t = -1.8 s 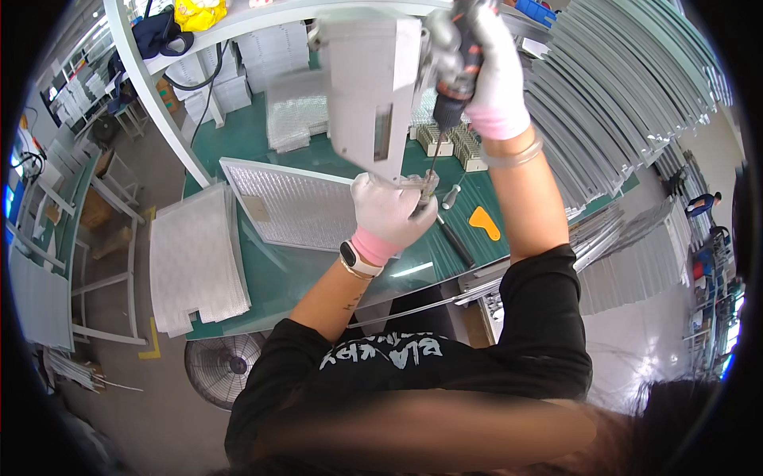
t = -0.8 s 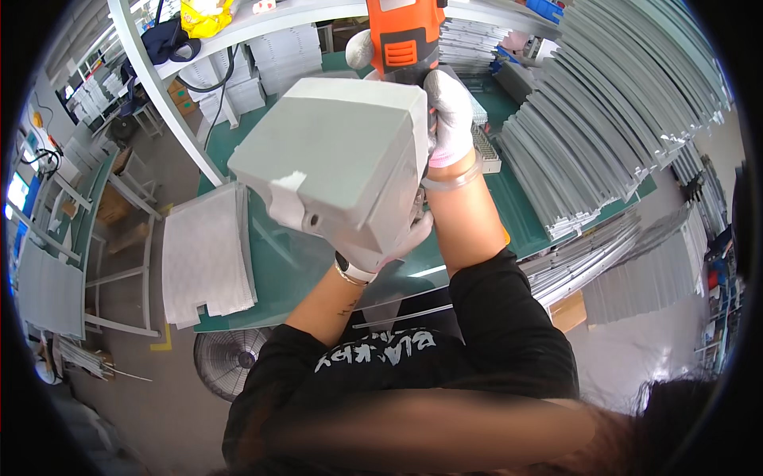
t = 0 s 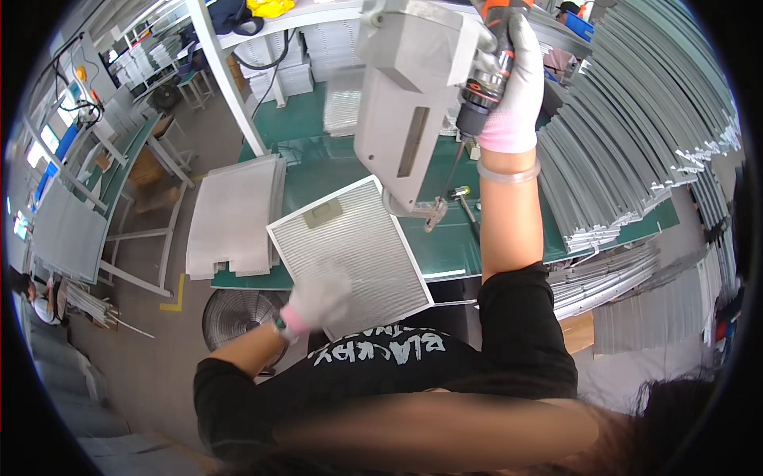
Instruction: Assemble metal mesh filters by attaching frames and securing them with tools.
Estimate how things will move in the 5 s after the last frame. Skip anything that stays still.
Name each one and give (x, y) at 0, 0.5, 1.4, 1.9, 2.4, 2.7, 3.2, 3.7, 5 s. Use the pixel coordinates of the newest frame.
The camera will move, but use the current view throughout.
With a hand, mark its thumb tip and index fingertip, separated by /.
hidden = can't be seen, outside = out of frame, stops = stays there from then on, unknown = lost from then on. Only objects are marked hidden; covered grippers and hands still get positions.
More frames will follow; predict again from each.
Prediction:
orange electric screwdriver with grey screw feeder: (463, 77) (462, 113) (463, 130) (474, 106) (504, 67) (504, 67) hidden hidden (430, 203)
framed metal mesh filter: (351, 257) (397, 287) (411, 311) (404, 302) (402, 297) (406, 302) (412, 313) (411, 312) (420, 316)
left hand: (335, 292)/(330, 284) (383, 264)/(381, 241) (402, 303)/(397, 286) (396, 290)/(389, 271) (405, 282)/(391, 272) (405, 292)/(398, 280) (403, 306)/(393, 296) (403, 305)/(395, 290) (415, 311)/(417, 290)
right hand: (524, 19)/(492, 11) (514, 52)/(481, 79) (525, 64)/(485, 73) (516, 43)/(513, 22) (446, 228)/(443, 176) (423, 292)/(424, 255) (507, 138)/(543, 92) unknown

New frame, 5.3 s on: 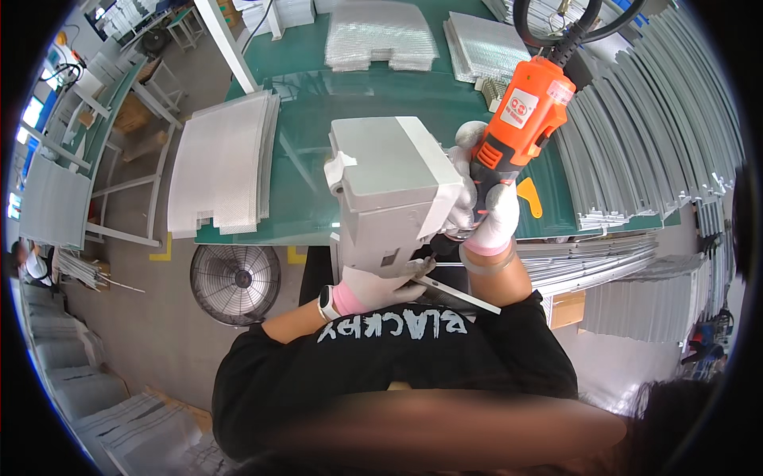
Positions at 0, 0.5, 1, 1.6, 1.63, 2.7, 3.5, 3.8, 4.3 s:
orange electric screwdriver with grey screw feeder: (459, 176) (523, 31) (484, 6) stops
framed metal mesh filter: (429, 289) (415, 265) (421, 257) (515, 269) (515, 271) (553, 354) (516, 318) (534, 318) (534, 318)
fine notched mesh sheet: (217, 164) (217, 164) (217, 164) (217, 164) (217, 164) (217, 164) (230, 157) (289, 121) (369, 165)
left hand: (423, 282)/(430, 262) (408, 243)/(400, 226) (424, 227)/(420, 193) (404, 234)/(423, 202) (413, 240)/(431, 206) (236, 192)/(215, 182) (196, 193)/(182, 185) (282, 221)/(266, 188) (357, 199)/(340, 167)
right hand: (502, 188)/(456, 129) outside (522, 159)/(538, 73) (590, 293)/(604, 268) (588, 296)/(601, 272) (550, 398)/(557, 397) (519, 334)/(522, 340) (540, 291)/(552, 285) (413, 95)/(419, 82)

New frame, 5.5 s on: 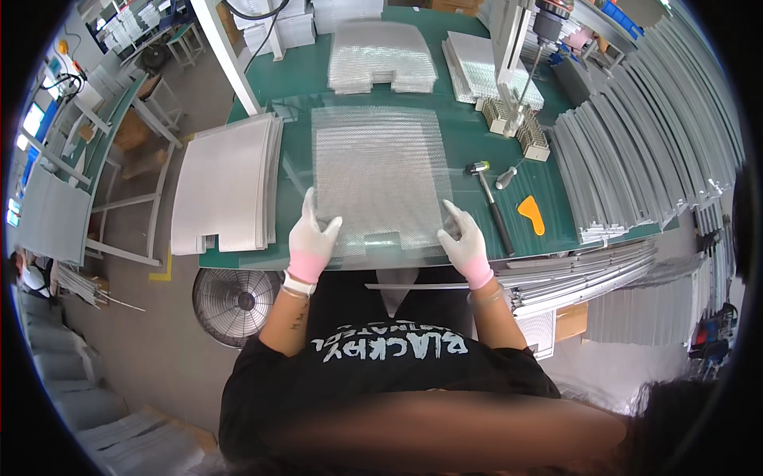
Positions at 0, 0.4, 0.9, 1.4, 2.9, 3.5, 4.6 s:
coarse notched metal mesh sheet: (489, 65) (489, 65) (489, 65) (485, 64) (380, 155) (375, 184) (381, 212)
left hand: (338, 219)/(307, 188) (338, 215)/(312, 186) (339, 218)/(311, 192) (342, 219)/(329, 190) (332, 203)/(324, 182) (352, 227)/(328, 197) (373, 316)/(377, 312)
right hand: (442, 234)/(444, 206) (431, 225)/(434, 201) (430, 227)/(435, 203) (466, 81)/(487, 77) (449, 200)/(472, 154) (427, 215)/(440, 182) (505, 136)/(505, 122)

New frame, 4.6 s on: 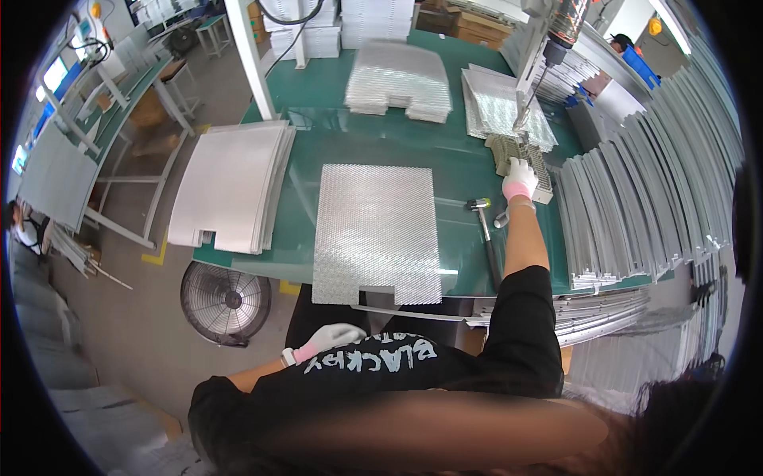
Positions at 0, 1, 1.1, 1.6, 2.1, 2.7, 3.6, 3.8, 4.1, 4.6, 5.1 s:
coarse notched metal mesh sheet: (377, 233) (377, 233) (377, 233) (380, 233) (383, 232) (390, 255) (396, 216) stops
beige plastic latch: (521, 167) (373, 303) (373, 303) (375, 304) (381, 302) (424, 310) (398, 274) stops
aluminium frame strip: (459, 319) (459, 319) (459, 319) (459, 319) (459, 319) (459, 319) (410, 319) (417, 343) (422, 369) (438, 352) (416, 302)
left hand: (356, 333)/(360, 330) (348, 294)/(363, 298) (349, 295)/(363, 299) (365, 304)/(371, 311) (382, 284)/(396, 262) (407, 303)/(423, 282) (302, 297)/(324, 291) (249, 275)/(273, 278) (300, 299)/(319, 308) (346, 315)/(338, 294) (372, 273)/(395, 275)
right hand: (511, 173)/(512, 159) (385, 308)/(375, 309) (384, 309)/(375, 312) (403, 298)/(395, 302) (386, 304)/(374, 310) (424, 297)/(417, 294) (448, 326)/(426, 322) (550, 327)/(536, 317) (584, 269)/(568, 265) (458, 232)/(448, 236) (406, 312)/(421, 281)

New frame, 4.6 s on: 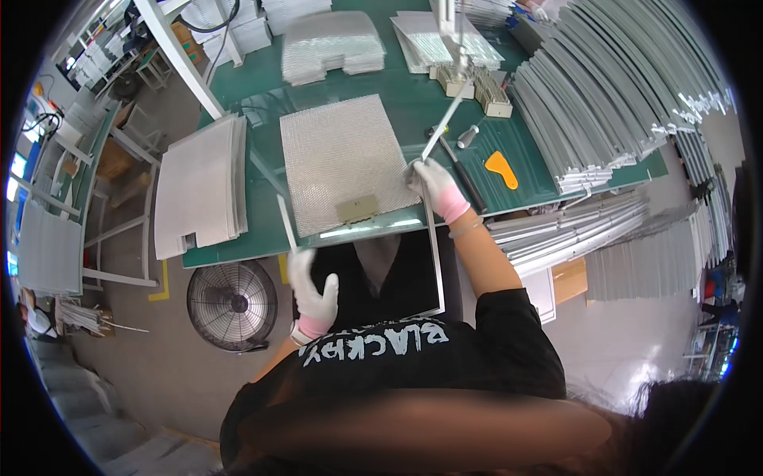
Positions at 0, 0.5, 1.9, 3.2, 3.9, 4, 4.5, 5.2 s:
coarse notched metal mesh sheet: (347, 163) (347, 163) (347, 163) (337, 120) outside outside (325, 95) (320, 142)
beige plastic latch: (358, 208) (358, 208) (358, 208) (344, 201) (258, 126) (280, 112) (325, 177) (305, 184)
aluminium frame strip: (436, 286) (375, 234) (406, 226) (443, 238) (413, 169) (413, 165) (427, 135) (446, 145)
left hand: (333, 274)/(319, 255) (347, 226)/(371, 222) (384, 172)/(376, 161) (291, 209)/(279, 186) (213, 139)/(205, 158) (233, 129)/(226, 131) (275, 180)/(272, 160) (265, 174)/(264, 156)
right hand: (420, 161)/(412, 168) (390, 253)/(395, 217) (406, 234)/(410, 208) (422, 172)/(423, 179) (404, 90)/(424, 111) (406, 87)/(423, 103) (399, 157)/(396, 143) (409, 143)/(409, 128)

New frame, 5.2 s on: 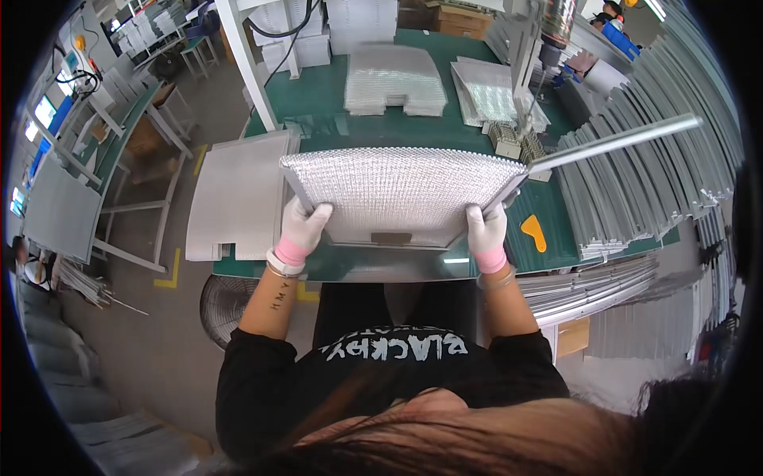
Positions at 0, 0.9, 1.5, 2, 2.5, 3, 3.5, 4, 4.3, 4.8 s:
coarse notched metal mesh sheet: (396, 193) (399, 205) (401, 311) (403, 292) (400, 243) (394, 313) (391, 214) (392, 198) (385, 190) (382, 189)
aluminium frame strip: (491, 205) (487, 221) (472, 263) (474, 243) (546, 208) (467, 262) (538, 181) (471, 204) (464, 209) (463, 207)
left hand: (328, 206)/(328, 186) (304, 195)/(307, 170) (377, 305)/(404, 269) (360, 244)/(384, 252) (317, 273)/(319, 265) (329, 273)/(346, 257) (305, 224)/(305, 220) (314, 193)/(309, 180) (340, 226)/(308, 204) (328, 250)/(310, 229)
right hand: (468, 204)/(470, 190) (500, 181)/(493, 165) (506, 331)/(504, 320) (510, 292)/(506, 278) (504, 222)/(491, 221) (505, 320)/(498, 310) (488, 195)/(482, 194) (485, 169)/(483, 161) (481, 155)/(483, 157) (477, 150)/(486, 166)

